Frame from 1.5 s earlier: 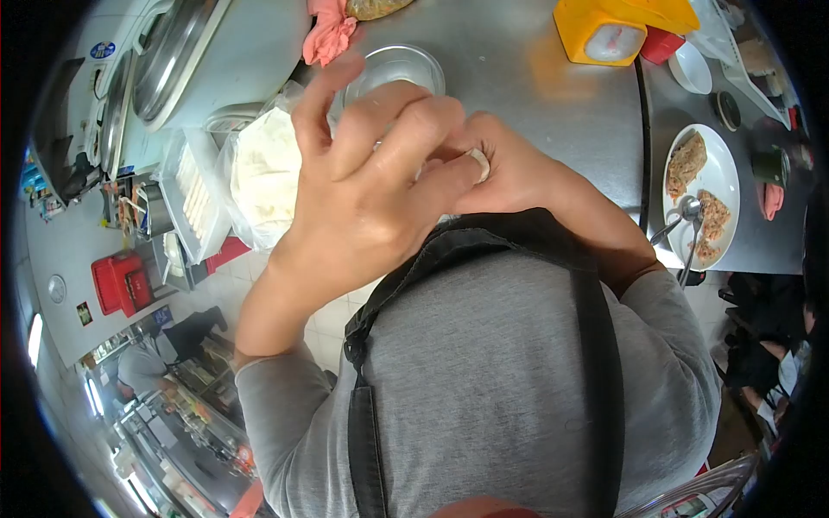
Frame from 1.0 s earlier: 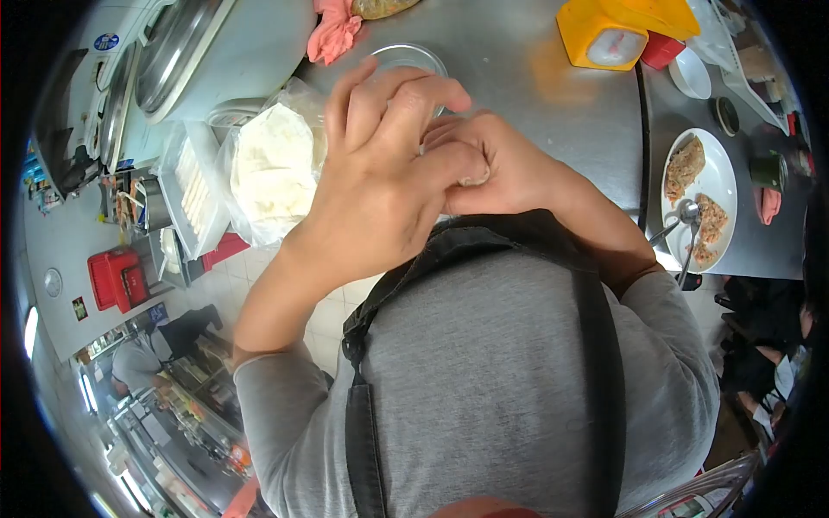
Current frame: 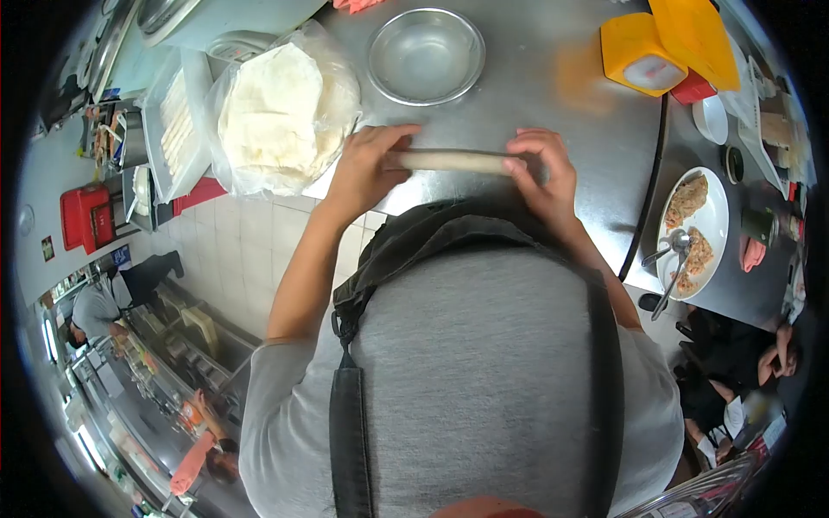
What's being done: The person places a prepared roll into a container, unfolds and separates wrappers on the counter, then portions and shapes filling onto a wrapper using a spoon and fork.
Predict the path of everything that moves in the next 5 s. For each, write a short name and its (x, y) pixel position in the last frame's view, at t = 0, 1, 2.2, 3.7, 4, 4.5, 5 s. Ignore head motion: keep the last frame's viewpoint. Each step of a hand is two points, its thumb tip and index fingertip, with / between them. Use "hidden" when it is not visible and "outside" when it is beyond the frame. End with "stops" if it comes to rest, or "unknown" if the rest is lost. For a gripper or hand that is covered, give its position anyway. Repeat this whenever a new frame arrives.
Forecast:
rolled spring roll: (453, 162) (458, 182) (167, 89) stops
round white wrapper: hidden (273, 111) (273, 111) (273, 111) (267, 109) (230, 135) (358, 176)
round white wrapper: hidden hidden hidden hidden hidden (202, 151) (327, 196)
left hand: (404, 173)/(420, 129) (454, 189)/(470, 120) (176, 105)/(184, 83) (160, 155)/(157, 141) (151, 173)/(149, 164) (178, 193)/(177, 181) (306, 191)/(287, 147)
right hand: (513, 150)/(519, 140) (463, 188)/(455, 148) (241, 182)/(238, 148) (266, 155)/(263, 147) (252, 160)/(248, 152) (205, 120)/(206, 118) (324, 158)/(317, 124)

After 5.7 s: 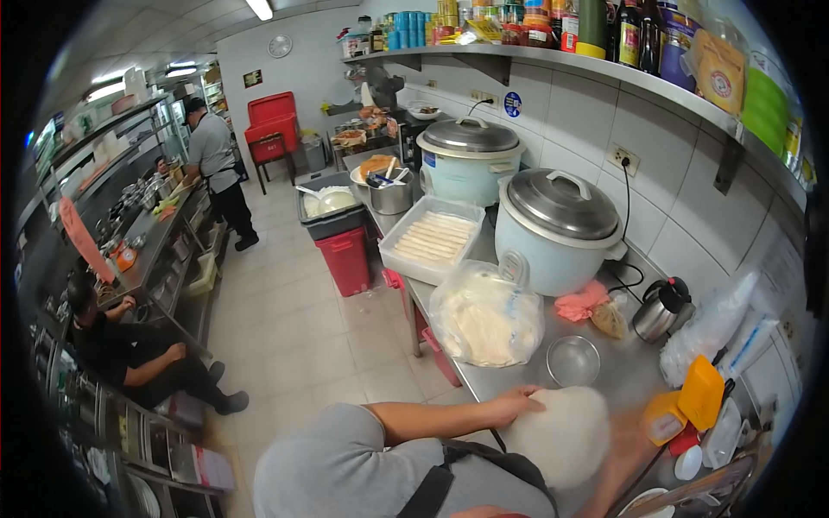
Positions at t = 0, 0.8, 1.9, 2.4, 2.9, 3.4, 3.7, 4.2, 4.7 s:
round white wrapper: (563, 434) (577, 433) (570, 448) (575, 444) (575, 455) (551, 481) (565, 448) (556, 445) (566, 452)
round white wrapper: (563, 434) (568, 432) (556, 439) (564, 424) (529, 392) (462, 347) (499, 321) (487, 323) (488, 319)
left hand: (547, 405)/(555, 397) (583, 420)/(594, 413) (567, 454)/(575, 435) (566, 426)/(579, 410) (514, 379)/(534, 370) (460, 330)/(469, 311) (502, 305)/(518, 277) (465, 317)/(476, 295) (547, 430)/(574, 424)
right hand: (616, 430)/(634, 415) (600, 427)/(602, 416) (583, 445)/(578, 444) (589, 456)/(590, 449) (600, 486)/(600, 473) (593, 498)/(598, 483) (588, 463)/(590, 424) (582, 477)/(602, 452) (580, 497)/(602, 474)

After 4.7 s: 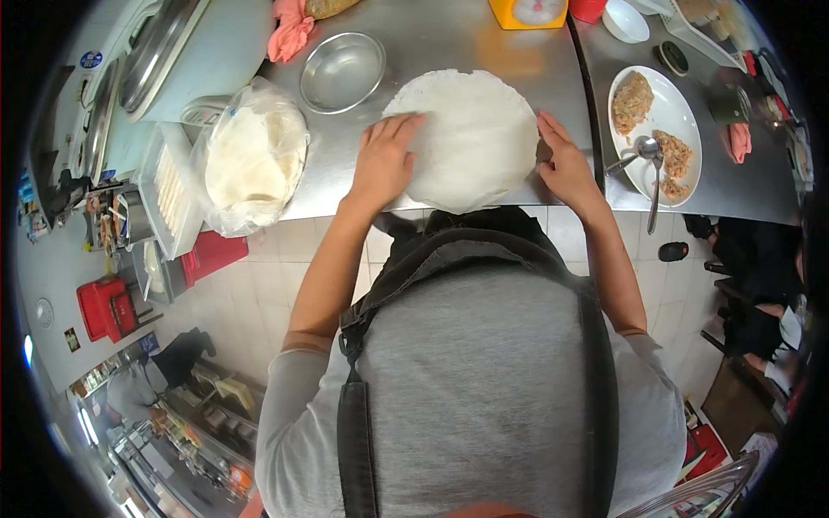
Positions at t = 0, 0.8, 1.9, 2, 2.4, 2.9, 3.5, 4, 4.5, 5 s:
metal spoon: (632, 157) (632, 157) (632, 157) (632, 157) (642, 140) (661, 115) (670, 135) (651, 117) (657, 131) (631, 146)
metal fork: (655, 192) (655, 192) (655, 192) (655, 192) (673, 184) (697, 195) (700, 190) (696, 193) (693, 197) (696, 202)
portion of minced filling: (674, 158) (674, 158) (674, 158) (674, 158) (674, 158) (666, 155) (652, 172) (646, 171) (643, 173) (643, 177)
left hand: (409, 151)/(423, 114) (431, 170)/(403, 115) (448, 162)/(454, 146) (539, 168)/(542, 161) (662, 151)/(642, 140) (650, 138)/(660, 122) (659, 146)/(670, 140) (638, 136)/(650, 124) (645, 137)/(657, 132) (625, 157)/(632, 145)
right hand: (544, 158)/(535, 114) (480, 171)/(498, 116) (629, 213)/(648, 204) (656, 223)/(670, 222) (688, 189)/(677, 190) (707, 225)/(699, 218) (706, 211)/(698, 205) (703, 215)/(694, 209) (698, 220)/(693, 216) (702, 223)/(697, 219)

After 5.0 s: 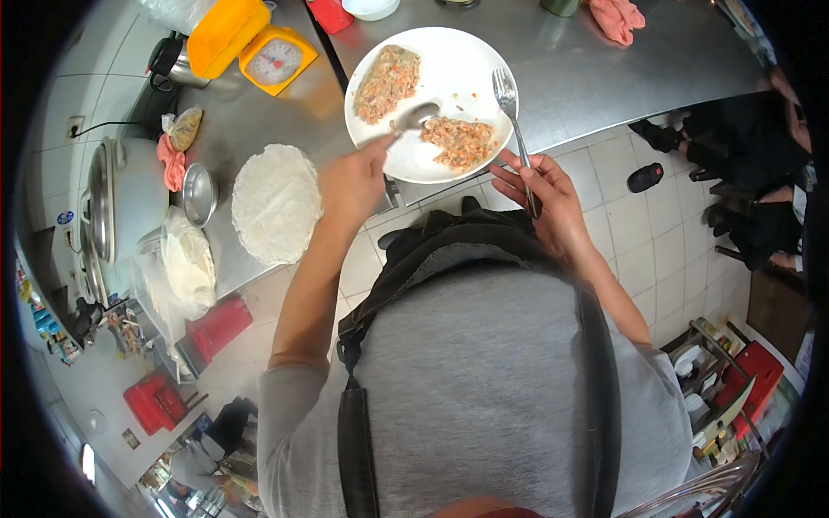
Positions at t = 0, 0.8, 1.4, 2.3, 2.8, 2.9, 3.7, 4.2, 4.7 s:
metal spoon: (404, 126) (432, 132) (445, 137) (453, 169) (443, 166) (433, 166) (412, 142) (386, 118) (415, 159)
metal fork: (518, 136) (530, 141) (513, 188) (529, 190) (514, 183) (512, 180) (499, 122) (521, 133) (487, 146)
portion of minced filling: (460, 141) (469, 144) (463, 153) (452, 141) (449, 140) (447, 140) (446, 145) stops
left hand: (378, 150)/(387, 131) (401, 133)/(410, 124) (398, 155)/(422, 138) (402, 190)/(430, 174) (395, 178)/(412, 165) (392, 181)/(409, 169) (381, 161)/(396, 149) (360, 144)/(371, 131) (397, 169)/(400, 161)
right hand: (527, 160)/(519, 158) (551, 174)/(544, 168) (545, 203)/(542, 192) (561, 199)/(556, 190) (551, 194)/(545, 185) (550, 193)/(544, 183) (548, 125)/(533, 117) (554, 127)/(542, 118) (524, 149)/(514, 143)

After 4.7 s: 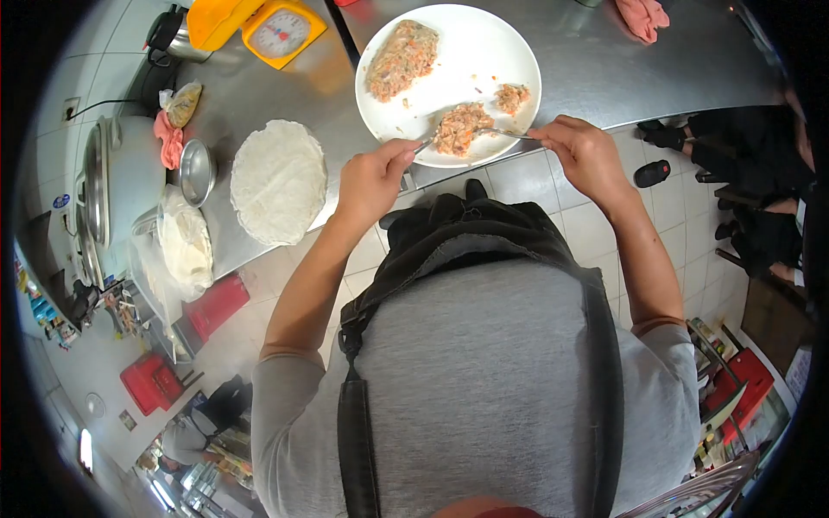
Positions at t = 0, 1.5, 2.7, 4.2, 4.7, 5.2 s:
metal spoon: (429, 141) (200, 28) (207, 12) (188, 34) (175, 37) (180, 38)
metal fork: (508, 132) (601, 78) (586, 44) (222, 1) outside outside
portion of minced filling: (460, 128) (224, 3) stops
left hand: (411, 151)/(414, 142) (196, 41)/(196, 29) (195, 33)/(200, 27) (175, 52)/(178, 47) (161, 61)/(166, 57) (165, 59)/(170, 54)
right hand: (546, 139)/(536, 131) (623, 126)/(621, 107) (611, 87)/(610, 67) outside outside outside

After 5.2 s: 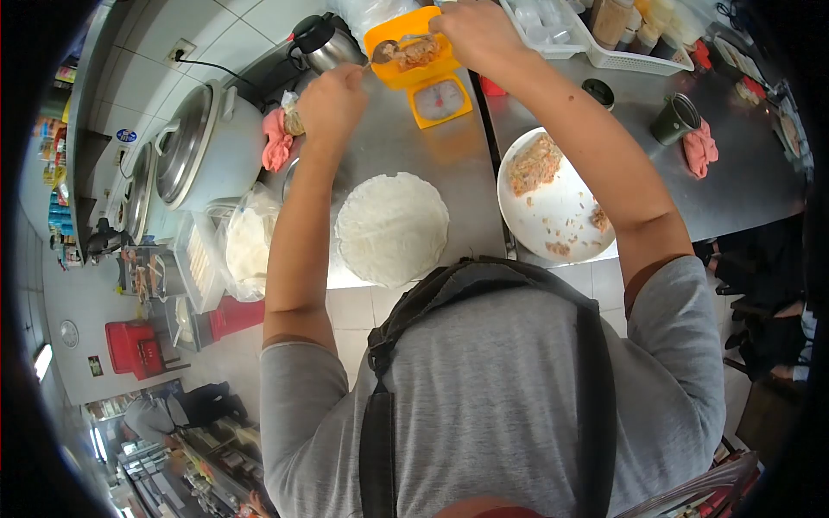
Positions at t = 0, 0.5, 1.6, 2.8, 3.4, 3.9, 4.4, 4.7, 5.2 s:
metal spoon: (374, 60) (392, 60) (519, 155) (511, 164) (528, 173) (537, 171) (541, 155) (551, 164) (557, 152)
metal fork: (418, 36) (458, 36) (596, 177) (556, 165) (572, 188) (575, 197) (589, 191) (589, 192) (584, 203)
portion of minced filling: (534, 164) (534, 164) (534, 164) (534, 163) (546, 181) (553, 184) (555, 182) (552, 183) (544, 188)
left hand: (355, 70)/(356, 68) (365, 85)/(365, 73) (489, 169)/(498, 156) (471, 188)/(496, 166) (492, 187)/(519, 171) (512, 183)/(533, 172) (508, 164)/(526, 157) (521, 171)/(538, 164) (530, 154)/(546, 148)
right hand: (454, 32)/(456, 32) (514, 50)/(500, 40) (626, 190)/(616, 183) (597, 204)/(572, 173) (601, 236)/(589, 200) (592, 244)/(586, 206) (610, 229)/(599, 193) (609, 241)/(601, 204) (602, 255)/(595, 215)

